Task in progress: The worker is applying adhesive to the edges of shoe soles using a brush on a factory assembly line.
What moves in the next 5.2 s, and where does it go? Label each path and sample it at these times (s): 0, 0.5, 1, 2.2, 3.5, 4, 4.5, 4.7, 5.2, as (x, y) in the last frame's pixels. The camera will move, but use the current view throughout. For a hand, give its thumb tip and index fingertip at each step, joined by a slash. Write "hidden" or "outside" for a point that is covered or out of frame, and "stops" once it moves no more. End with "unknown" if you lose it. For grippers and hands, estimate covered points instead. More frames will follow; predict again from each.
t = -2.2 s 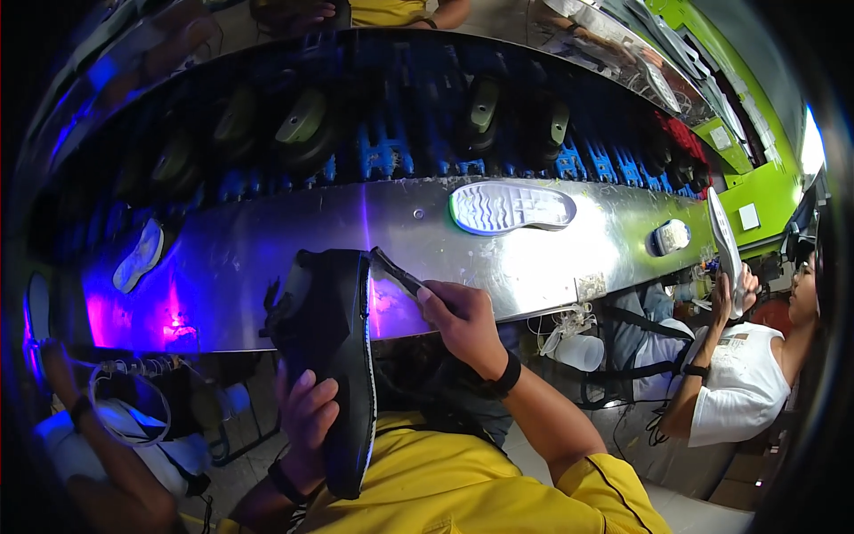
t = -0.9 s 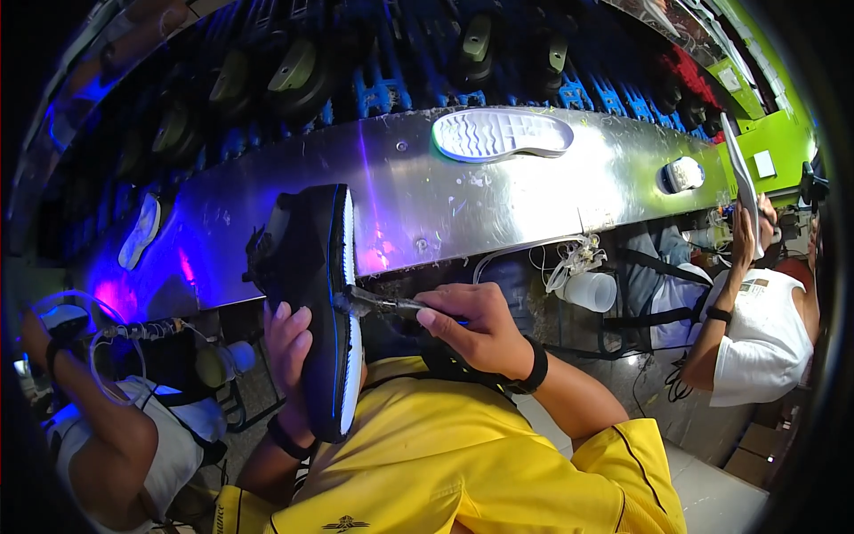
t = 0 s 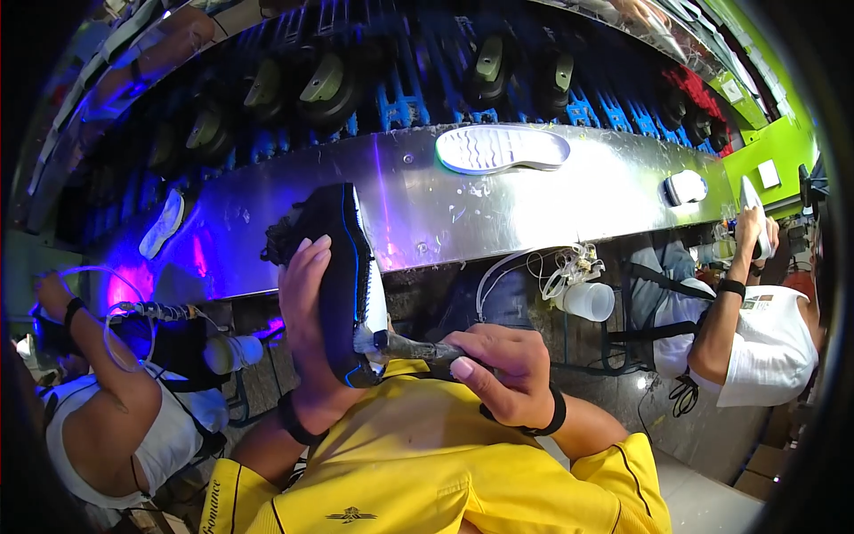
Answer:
glue brush: (420, 351) (472, 314) (506, 259) (391, 152) (424, 241) (448, 198) (442, 293) (447, 306) (450, 287)
black shoe upper on a last: (336, 280) (368, 240) (393, 212) (318, 113) (346, 266) (356, 292) (331, 272) (329, 268) (332, 266)
left hand: (383, 312)/(328, 250) (413, 276)/(361, 194) (411, 248)/(378, 149) (339, 186)/(327, 94) (313, 298)/(293, 197) (327, 332)/(309, 216) (295, 287)/(278, 188) (290, 267)/(276, 178) (297, 263)/(283, 169)
right hand: (454, 366)/(444, 346) (507, 342)/(503, 314) (549, 295)/(552, 263) (421, 175)/(416, 152) (454, 266)/(440, 261) (493, 231)/(487, 214) (505, 313)/(498, 286) (514, 321)/(504, 294) (516, 309)/(511, 273)

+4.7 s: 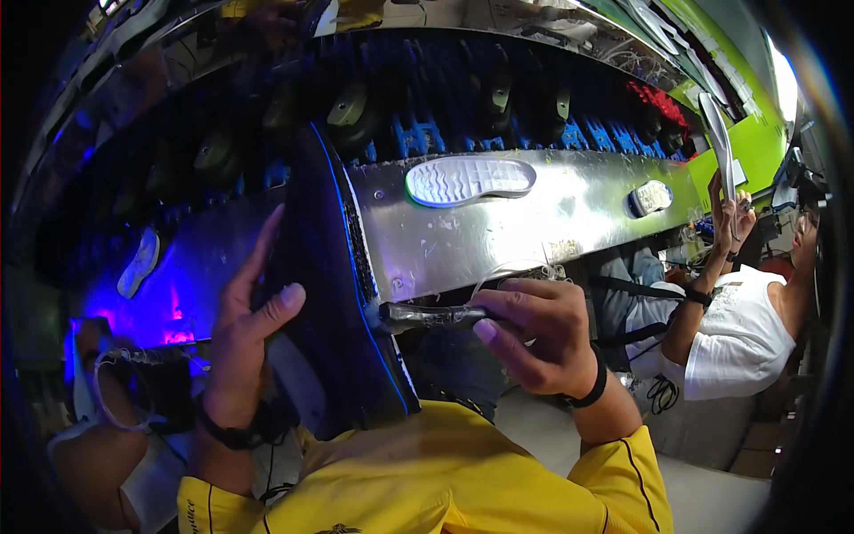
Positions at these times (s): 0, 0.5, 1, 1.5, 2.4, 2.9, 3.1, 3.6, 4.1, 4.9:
glue brush: (430, 315) (432, 299) (432, 327) (445, 337) (464, 251) (451, 233) (449, 228) (453, 240) (423, 189) (505, 258)
black shoe upper on a last: (334, 287) (337, 283) (329, 281) (323, 284) (341, 300) (308, 301) (305, 298) (293, 296) (333, 290) (449, 118)
left hand: (305, 286)/(285, 211) (313, 283)/(292, 204) (297, 269)/(284, 202) (278, 253)/(278, 203) (289, 283)/(321, 257) (317, 367)/(321, 326) (282, 320)/(324, 313) (291, 312)/(336, 307) (280, 294)/(324, 283) (459, 105)/(457, 68)
right hand: (484, 325)/(475, 304) (486, 315)/(479, 287) (492, 336)/(479, 305) (499, 345)/(486, 317) (538, 258)/(531, 220) (524, 225)/(516, 176) (517, 222)/(509, 177) (504, 242)/(497, 204) (446, 206)/(448, 206) (513, 279)/(508, 274)

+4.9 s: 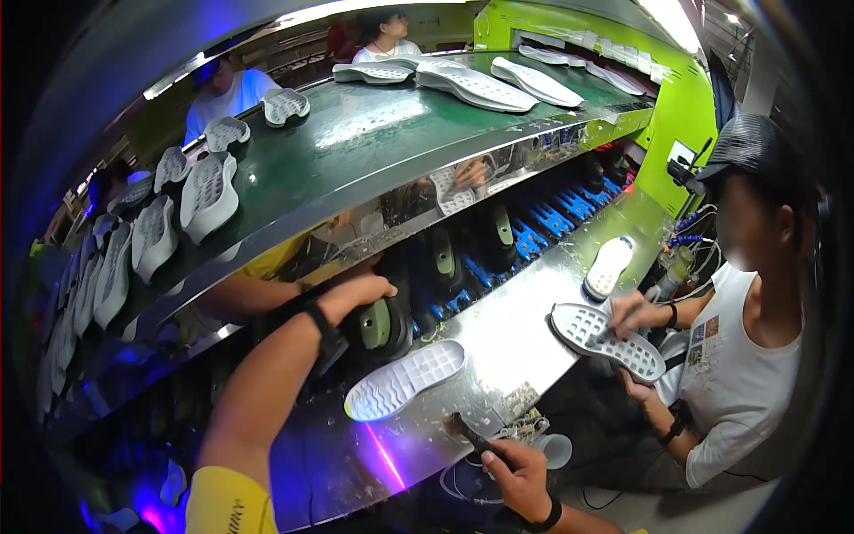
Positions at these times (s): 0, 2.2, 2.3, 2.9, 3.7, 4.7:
glue brush: (474, 438) (385, 489) (381, 487) (377, 480) (348, 474) (337, 474)
black shoe upper on a last: (378, 327) hidden hidden (325, 371) stops
black shoe upper on a last: hidden (297, 468) (299, 471) (244, 495) outside outside
left hand: (392, 291)/(378, 248) (311, 495)/(277, 440) (310, 498)/(271, 440) (288, 522)/(236, 468) outside/(244, 516) outside
right hand: (486, 454)/(483, 448) (400, 507)/(398, 483) (405, 508)/(403, 484) (388, 503)/(393, 482) (364, 486)/(370, 484) (351, 482)/(357, 478)

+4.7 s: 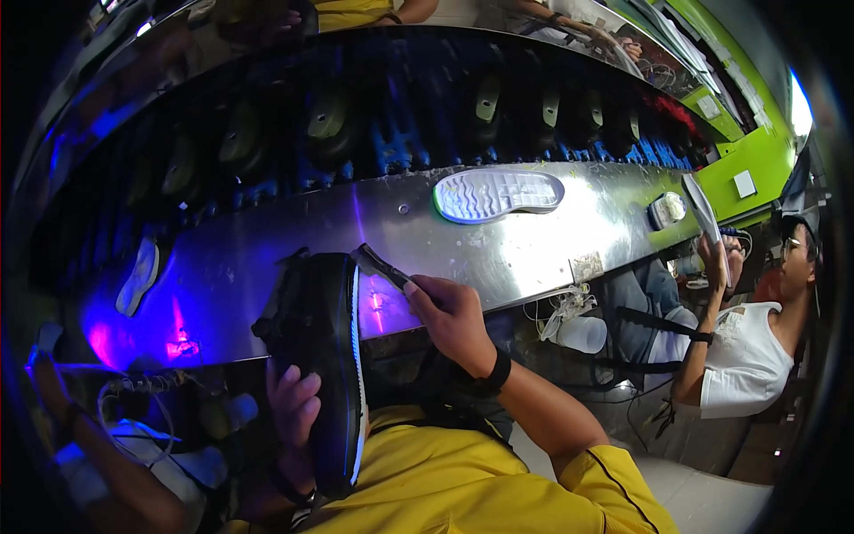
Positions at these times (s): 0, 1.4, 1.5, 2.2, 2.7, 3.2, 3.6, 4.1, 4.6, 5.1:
glue brush: (390, 272) (412, 400) (417, 407) (454, 423) (525, 363) (495, 286) (409, 233) (376, 253) (419, 272) (388, 264)
black shoe upper on a last: (320, 363) (330, 372) (333, 373) (359, 359) (411, 314) (386, 259) (321, 209) (288, 178) (280, 223) (325, 351)
left hand: (361, 409)/(309, 399) (374, 401)/(317, 380) (381, 401)/(322, 373) (394, 379)/(347, 328) (424, 337)/(394, 257) (393, 307)/(369, 191) (352, 278)/(323, 175) (324, 259)/(288, 150) (289, 265)/(256, 198) (310, 389)/(276, 279)
right hand: (410, 285)/(410, 285) (445, 410)/(435, 394) (452, 418)/(441, 401) (489, 439)/(474, 419) (563, 390)/(563, 366) (550, 309)/(548, 272) (443, 263)/(437, 227) (404, 276)/(400, 252) (440, 299)/(437, 280) (426, 296)/(418, 278)

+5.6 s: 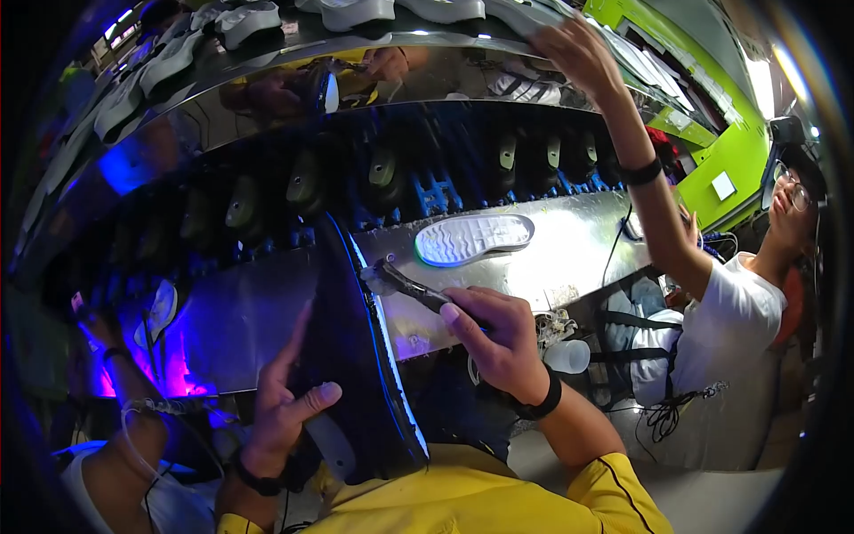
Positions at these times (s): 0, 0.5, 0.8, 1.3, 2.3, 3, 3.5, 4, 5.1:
glue brush: (414, 290) (421, 350) (429, 374) (445, 386) (437, 318) (431, 304) (443, 293) (516, 283) (517, 297)
black shoe upper on a last: (355, 358) (347, 351) (349, 351) (339, 350) (323, 353) (324, 357) (359, 342) (435, 246) (464, 166)
black shoe upper on a last: (306, 184) (306, 184) (306, 184) (306, 184) (306, 184) (306, 184) (306, 184) (306, 184) (323, 187)
left hand: (343, 390)/(317, 307) (332, 372)/(302, 290) (325, 358)/(299, 285) (302, 331)/(292, 283) (315, 380)/(323, 365) (292, 360)/(347, 357) (323, 346)/(374, 333) (410, 235)/(417, 216) (334, 182)/(312, 163)
right hand: (447, 311)/(442, 298) (461, 361)/(451, 344) (474, 379)/(464, 362) (490, 388)/(480, 372) (498, 313)/(488, 283) (476, 303)/(470, 274) (474, 303)/(466, 294) (531, 304)/(531, 295) (526, 321)/(516, 317)

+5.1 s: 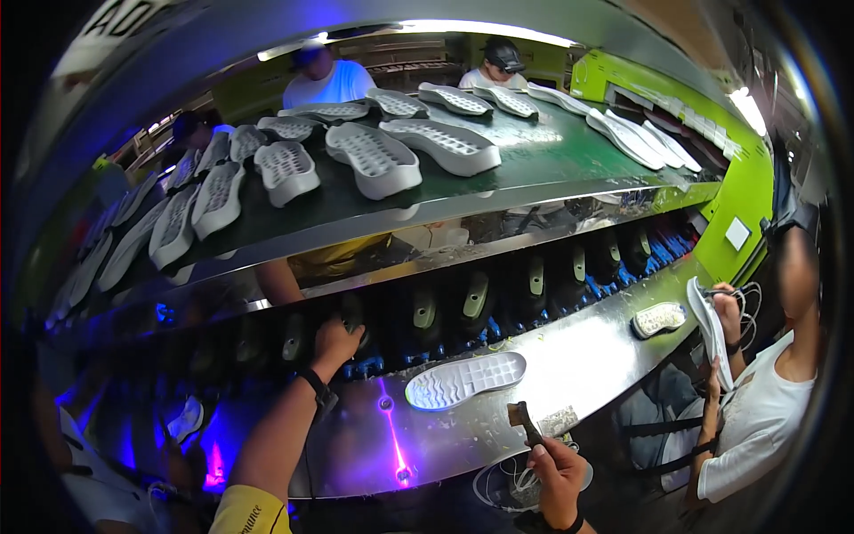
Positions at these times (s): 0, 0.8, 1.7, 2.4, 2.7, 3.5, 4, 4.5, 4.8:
glue brush: (528, 426) (448, 449) (415, 457) (344, 448) (341, 459) (336, 456) (343, 448) (334, 467) (328, 486)
black shoe upper on a last: (350, 324) (300, 459) (275, 448) (298, 510) stops
left hand: (359, 321)/(338, 303) (261, 480)/(252, 456) (312, 480)/(256, 405) outside/(284, 521) outside/(280, 521) outside/(272, 519) outside/(286, 530) outside/(279, 527) outside/(275, 525)
right hand: (537, 448)/(529, 444) (463, 471)/(458, 463) (429, 477)/(434, 466) (362, 459)/(368, 468) (357, 469)/(363, 469) (351, 469)/(354, 470) (358, 460)/(363, 466) (349, 476)/(353, 472) (348, 496)/(350, 488)

